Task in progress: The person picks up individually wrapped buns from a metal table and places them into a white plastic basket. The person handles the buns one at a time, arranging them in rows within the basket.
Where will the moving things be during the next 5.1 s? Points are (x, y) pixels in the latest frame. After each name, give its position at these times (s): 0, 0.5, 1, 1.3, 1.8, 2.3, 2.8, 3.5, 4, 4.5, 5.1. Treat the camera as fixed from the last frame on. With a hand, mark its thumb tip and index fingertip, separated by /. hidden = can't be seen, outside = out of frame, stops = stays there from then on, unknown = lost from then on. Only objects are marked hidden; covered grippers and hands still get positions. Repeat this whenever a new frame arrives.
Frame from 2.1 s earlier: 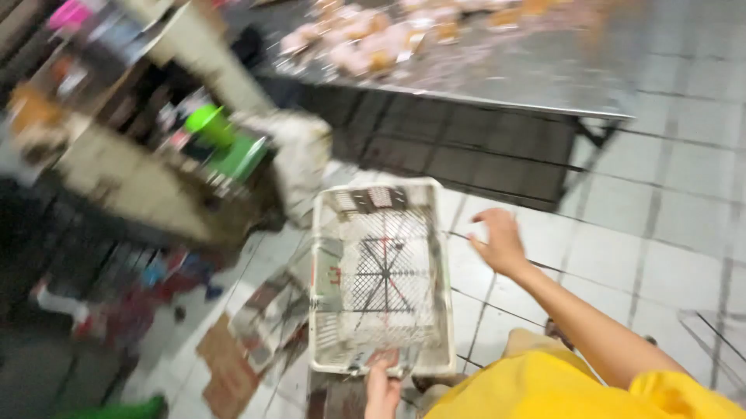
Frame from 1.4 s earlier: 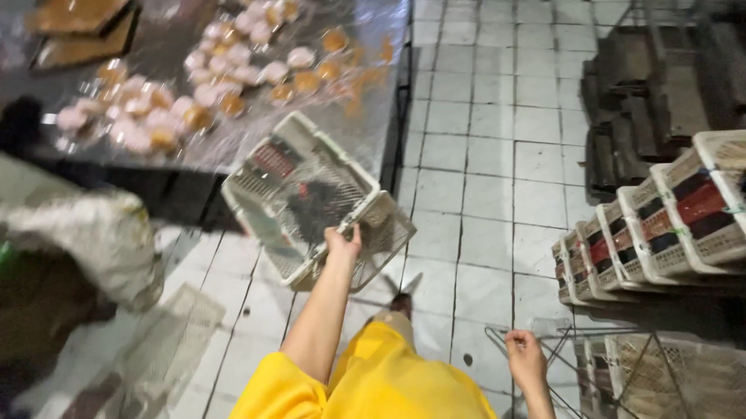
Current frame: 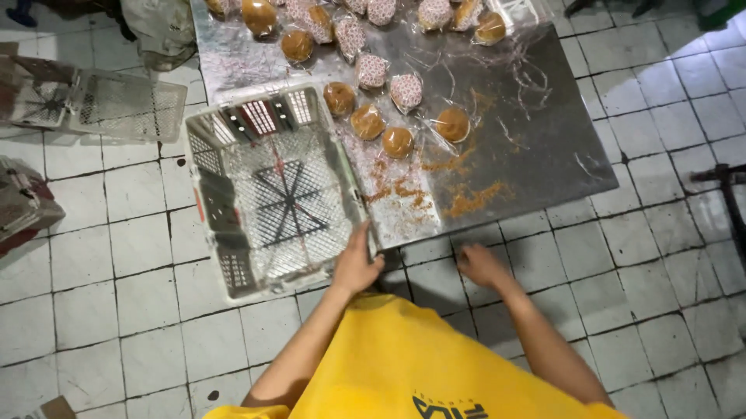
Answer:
white plastic basket: (280, 192) (303, 187) stops
wrapped bun: (397, 142) (401, 127) (379, 137) (285, 170) (248, 166) stops
wrapped bun: (367, 121) (367, 121) (373, 110) (375, 116) (285, 152) (288, 138) (280, 150) stops
wrapped bun: (339, 98) (339, 98) (339, 98) (339, 98) (339, 98) (339, 99) (306, 133) (311, 129) stops
wrapped bun: (372, 71) (372, 71) (372, 71) (372, 71) (372, 71) (372, 71) (372, 71) (364, 62) (306, 145) (270, 192) (266, 193)
wrapped bun: (406, 91) (406, 91) (406, 91) (406, 91) (406, 91) (406, 91) (406, 91) (406, 91) (396, 88) (304, 174) (301, 153)
left hand: (384, 259)/(370, 221) (405, 190)/(399, 175) (383, 144)/(366, 149) (286, 173)/(278, 185) (274, 178)/(242, 188) (305, 153)/(291, 127) (292, 163)/(280, 135) (371, 47)/(336, 61) (324, 132)/(291, 125) (286, 182)/(241, 179) (332, 153)/(327, 136)
right hand: (458, 267)/(462, 259) (391, 156)/(389, 124) (378, 117)/(373, 107) (368, 125)/(364, 108) (292, 168)/(270, 146) (342, 112)/(323, 88) (308, 146)/(290, 133) (363, 54)/(359, 38) (397, 72)/(391, 70) (298, 163)/(305, 163) (328, 43)/(332, 31)

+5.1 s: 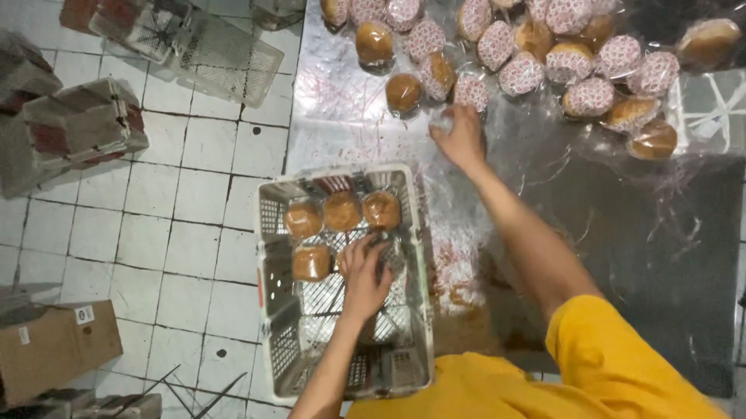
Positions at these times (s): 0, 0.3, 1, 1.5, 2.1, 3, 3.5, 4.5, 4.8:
wrapped bun: (353, 261) (373, 243) (354, 256) (343, 263) (339, 244) stops
wrapped bun: (471, 92) (473, 95) (379, 241) (387, 253) (377, 239) stops
wrapped bun: (521, 73) (521, 73) (511, 108) (471, 224) (321, 289) (303, 290) (309, 291) stops
wrapped bun: (533, 37) (533, 37) (541, 80) (500, 125) (500, 125) (500, 125) (520, 203) (534, 373) (580, 380)
left hand: (388, 267)/(389, 244) (474, 190)/(458, 172) (393, 254)/(347, 226) (377, 267)/(359, 234) (334, 312)/(320, 279) (349, 288)/(337, 259) (538, 234)/(528, 173) outside/(549, 330) outside/(530, 387)
right hand: (434, 128)/(445, 114) (468, 102)/(486, 73) (521, 100)/(522, 84) (475, 233)/(462, 223) (358, 293)/(356, 277) (430, 177)/(430, 161) (553, 202)/(530, 174) (566, 342)/(581, 351) outside

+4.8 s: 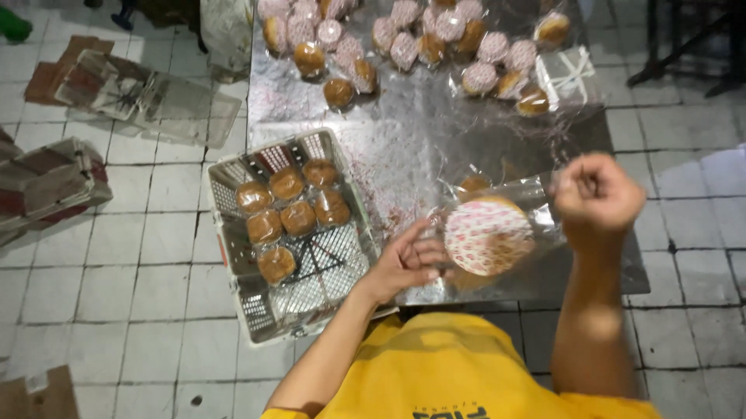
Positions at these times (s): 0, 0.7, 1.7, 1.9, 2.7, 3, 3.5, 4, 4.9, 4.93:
wrapped bun: (487, 236) (484, 314) (480, 235) (472, 240) (375, 240) (307, 255) stops
wrapped bun: (479, 78) (479, 78) (479, 78) (479, 78) (474, 80) (444, 126) (436, 215) (345, 245) (359, 273) (362, 271)
left hand: (433, 277)/(436, 221) (480, 349)/(516, 283) (465, 182)/(469, 187) (451, 187)/(453, 188) (391, 212)/(377, 197) (331, 239)/(313, 210) (344, 215)/(323, 212) (323, 255)/(312, 223) (331, 273)/(326, 228) (335, 269)/(331, 226)
right hand: (568, 182)/(561, 184) (543, 211)/(535, 210) (513, 205)/(498, 180) (498, 175)/(504, 175) (470, 90)/(474, 58) (444, 128)/(441, 105) (425, 224)/(421, 186) (342, 251)/(337, 222) (448, 156)/(451, 159) (443, 166)/(442, 168)

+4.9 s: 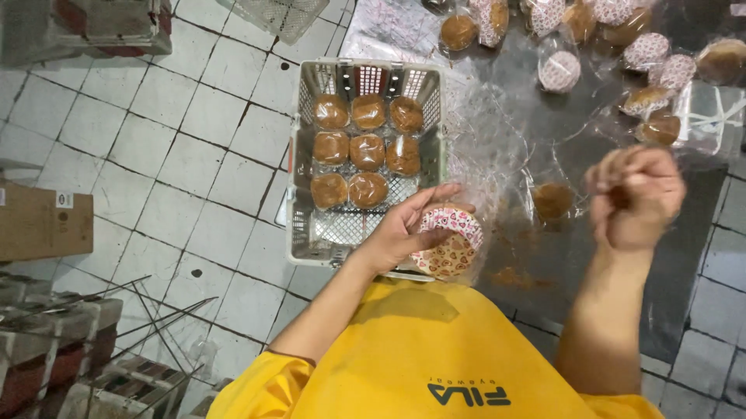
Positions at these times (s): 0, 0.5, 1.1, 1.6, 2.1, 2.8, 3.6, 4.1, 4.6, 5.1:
wrapped bun: (448, 241) (611, 266) (643, 217) (643, 248) (522, 255) (435, 249) (444, 179) (439, 198) (396, 192) (401, 191)
wrapped bun: (559, 71) (559, 71) (559, 71) (559, 71) (559, 71) (559, 71) (559, 71) (559, 71) (559, 71) (558, 96)
left hand: (450, 236)/(460, 189) (567, 260)/(560, 203) (585, 206)/(565, 179) (589, 195)/(588, 197) (460, 188)/(463, 192) (393, 179)/(396, 177) (416, 186)/(411, 181) (415, 212)/(415, 200) (364, 213)/(372, 182) (480, 163)/(475, 145)
right hand: (621, 177)/(618, 179) (578, 201)/(584, 207) (621, 256)/(631, 217) (620, 255)/(601, 231) (558, 213)/(560, 219) (498, 183)/(505, 190) (465, 182)/(477, 185) (432, 199)/(450, 166) (379, 199)/(396, 178) (499, 148)/(507, 115)

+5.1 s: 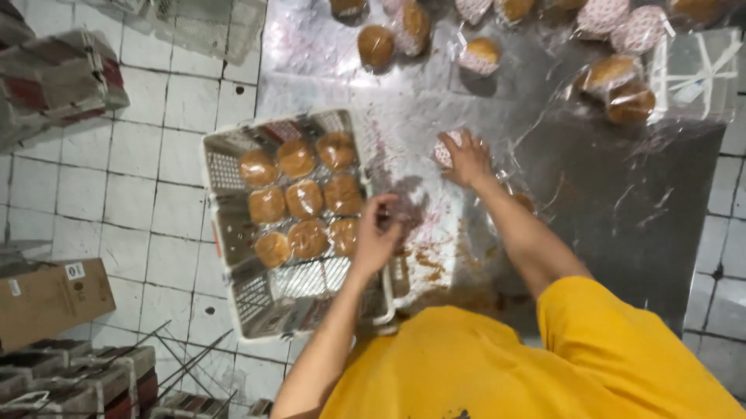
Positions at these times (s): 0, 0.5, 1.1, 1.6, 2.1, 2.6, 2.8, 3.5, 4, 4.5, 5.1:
wrapped bun: (452, 149) (512, 209) (576, 270) (575, 269) (520, 259) (494, 253) (486, 282) (430, 214) (328, 261) (282, 289) (285, 284)
wrapped bun: hidden hidden hidden hidden (557, 146) (557, 146) (557, 146) (557, 146) (546, 135) (398, 276) (392, 346)
left hand: (401, 217)/(392, 196) (531, 226)/(512, 182) (600, 288)/(598, 220) (605, 292)/(595, 221) (541, 280)/(530, 217) (505, 254)/(492, 220) (473, 241)/(479, 239) (423, 201)/(434, 210) (349, 279)/(321, 251) (310, 301)/(289, 270) (394, 354)/(385, 287)
right hand: (439, 172)/(440, 133) (563, 185)/(557, 178) (632, 183)/(641, 187) (598, 225)/(600, 224) (639, 217)/(629, 212) (507, 289)/(509, 253) (536, 295)/(517, 257) (462, 210)/(466, 200) (536, 158)/(542, 135) (410, 279)/(396, 258) (408, 317)/(416, 298)

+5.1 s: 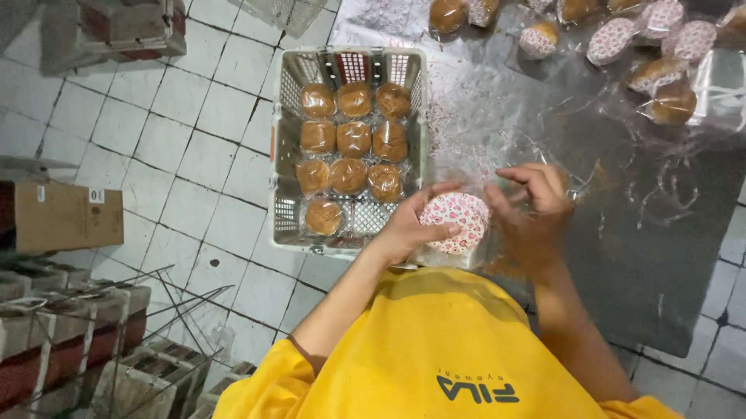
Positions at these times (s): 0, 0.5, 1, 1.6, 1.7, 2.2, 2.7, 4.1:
wrapped bun: (455, 222) (516, 238) (538, 180) (464, 189) (457, 193) (399, 189) (352, 189) (417, 151)
wrapped bun: (537, 40) (537, 40) (537, 40) (537, 40) (537, 40) (537, 40) (537, 40) (504, 134)
left hand: (455, 230)/(451, 178) (513, 244)/(510, 174) (549, 201)/(505, 144) (440, 153)/(437, 153) (432, 161)/(427, 157) (384, 192)/(379, 195) (350, 222)/(350, 195) (552, 112)/(542, 78)
right hand: (479, 190)/(487, 178) (535, 171)/(545, 167) (524, 221)/(536, 168) (493, 149)/(507, 156) (494, 150)/(511, 160) (419, 190)/(437, 191) (348, 188)/(358, 172) (562, 93)/(549, 95)

